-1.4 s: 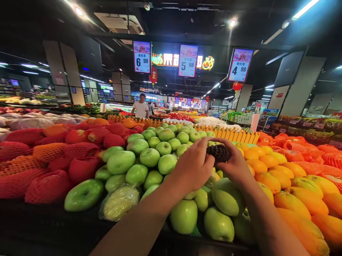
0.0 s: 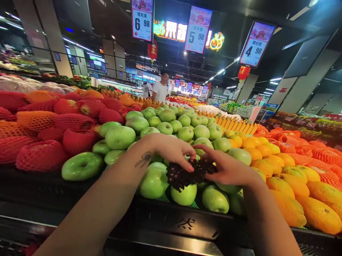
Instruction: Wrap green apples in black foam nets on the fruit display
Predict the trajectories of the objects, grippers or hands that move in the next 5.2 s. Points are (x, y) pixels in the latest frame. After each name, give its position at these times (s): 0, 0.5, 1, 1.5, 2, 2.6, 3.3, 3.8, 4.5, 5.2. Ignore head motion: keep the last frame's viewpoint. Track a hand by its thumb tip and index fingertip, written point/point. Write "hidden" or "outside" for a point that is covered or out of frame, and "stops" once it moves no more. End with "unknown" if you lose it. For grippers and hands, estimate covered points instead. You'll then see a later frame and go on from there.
black foam net: (190, 173) (191, 163) (190, 164) (209, 138) (213, 129) (217, 129) (201, 154) (199, 154) (212, 135) (206, 140)
green apple: (190, 162) (192, 161) (191, 164) (210, 136) (216, 129) (220, 129) (201, 155) (199, 153) (212, 132) (205, 138)
right hand: (205, 172)/(193, 149) (202, 159)/(193, 150) (183, 165)/(188, 151) (202, 137)/(203, 131) (221, 119)/(209, 123) (225, 118)/(213, 121) (201, 144)/(205, 147) (204, 160)/(199, 148) (224, 122)/(212, 126) (204, 146)/(204, 132)

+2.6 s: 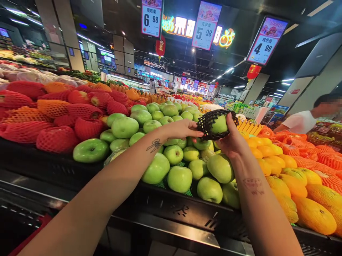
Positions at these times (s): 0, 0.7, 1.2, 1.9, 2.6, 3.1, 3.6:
black foam net: (216, 124) (199, 148) (197, 147) (210, 129) (204, 134) (201, 129) (198, 123)
green apple: (218, 124) (199, 148) (196, 146) (209, 126) (202, 131) (198, 125) (195, 120)
right hand: (224, 113)/(213, 117) (199, 137)/(203, 141) (201, 153)/(198, 142) (222, 116)/(211, 122) (201, 139)/(203, 126) (219, 117)/(207, 124) (212, 124)/(211, 130)

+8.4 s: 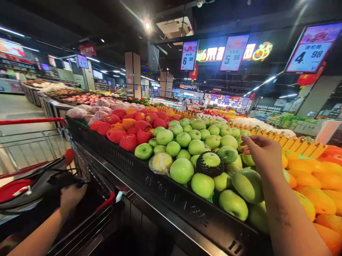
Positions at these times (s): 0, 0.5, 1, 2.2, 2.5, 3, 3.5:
black foam net: hidden (175, 129) (247, 137) (270, 133) (255, 140) (240, 140) (264, 147)
large green apple: (248, 185) (248, 185) (248, 185) (247, 166) (247, 170) (245, 170) (250, 185)
right hand: (241, 136)/(242, 140) (240, 138)/(241, 144) (247, 142)/(248, 141) (281, 136)/(277, 142) (266, 139)/(271, 138) (251, 141)/(255, 138) (252, 137)/(250, 134)

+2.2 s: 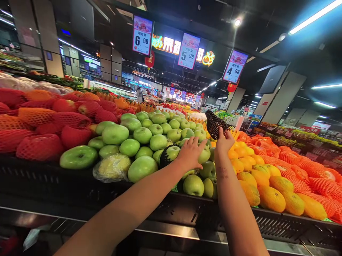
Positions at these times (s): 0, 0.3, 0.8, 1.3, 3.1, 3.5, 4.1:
black foam net: (216, 125) (207, 131) (197, 132) (213, 136) (204, 151) (205, 156) (204, 161)
large green apple: (203, 153) (202, 155) (202, 156) (205, 167) stops
left hand: (202, 167)/(205, 140) (210, 168)/(204, 144) (208, 148)/(200, 146) (194, 131)/(195, 131) (190, 148)/(193, 147) (192, 150)/(194, 150) (195, 147)/(195, 149)
right hand: (222, 127)/(220, 132) (214, 130)/(216, 129) (204, 132)/(207, 130) (206, 129)/(204, 126) (195, 141)/(205, 146) (194, 144)/(197, 152) (198, 167)/(196, 156)

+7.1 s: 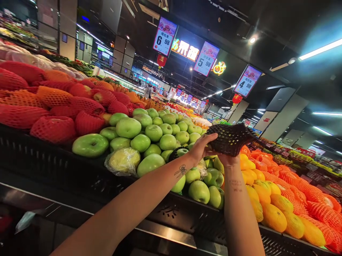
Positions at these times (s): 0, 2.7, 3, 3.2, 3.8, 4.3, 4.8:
black foam net: (229, 139) (211, 133) (208, 130) (207, 131) (211, 132) (216, 136) (214, 141)
large green apple: (224, 141) (206, 134) (204, 132) (204, 133) (206, 132) (211, 136) (211, 142)
left hand: (218, 135)/(217, 137) (208, 129)/(200, 127) (211, 131)/(198, 126) (213, 135)/(199, 126) (213, 134)/(203, 123) (219, 138)/(210, 128) (217, 141)/(213, 133)
right hand: (236, 144)/(225, 134) (230, 139)/(233, 131) (226, 135)/(225, 132) (221, 138)/(221, 135) (216, 141)/(218, 137) (220, 142)/(224, 132) (218, 147)/(221, 134)

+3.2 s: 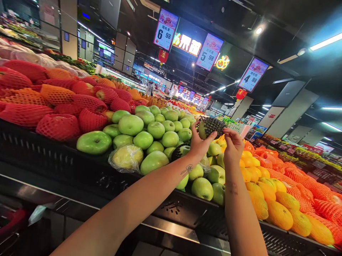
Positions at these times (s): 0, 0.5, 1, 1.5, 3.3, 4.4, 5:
black foam net: (211, 128) (215, 129) (220, 133) (218, 138) (215, 138) (222, 136) (220, 141)
large green apple: (207, 129) (210, 129) (215, 133) (215, 138) (214, 138) (222, 137) (220, 141)
left hand: (217, 132)/(202, 122) (217, 131)/(206, 119) (223, 135)/(214, 124) (221, 138)/(217, 130) (215, 132)/(207, 130) (214, 136)/(217, 132) (219, 153)/(225, 131)
right hand: (225, 134)/(225, 131) (220, 137)/(222, 134) (225, 139)/(228, 128) (222, 144)/(225, 131) (217, 141)/(222, 127) (231, 137)/(222, 131) (222, 139)/(220, 134)

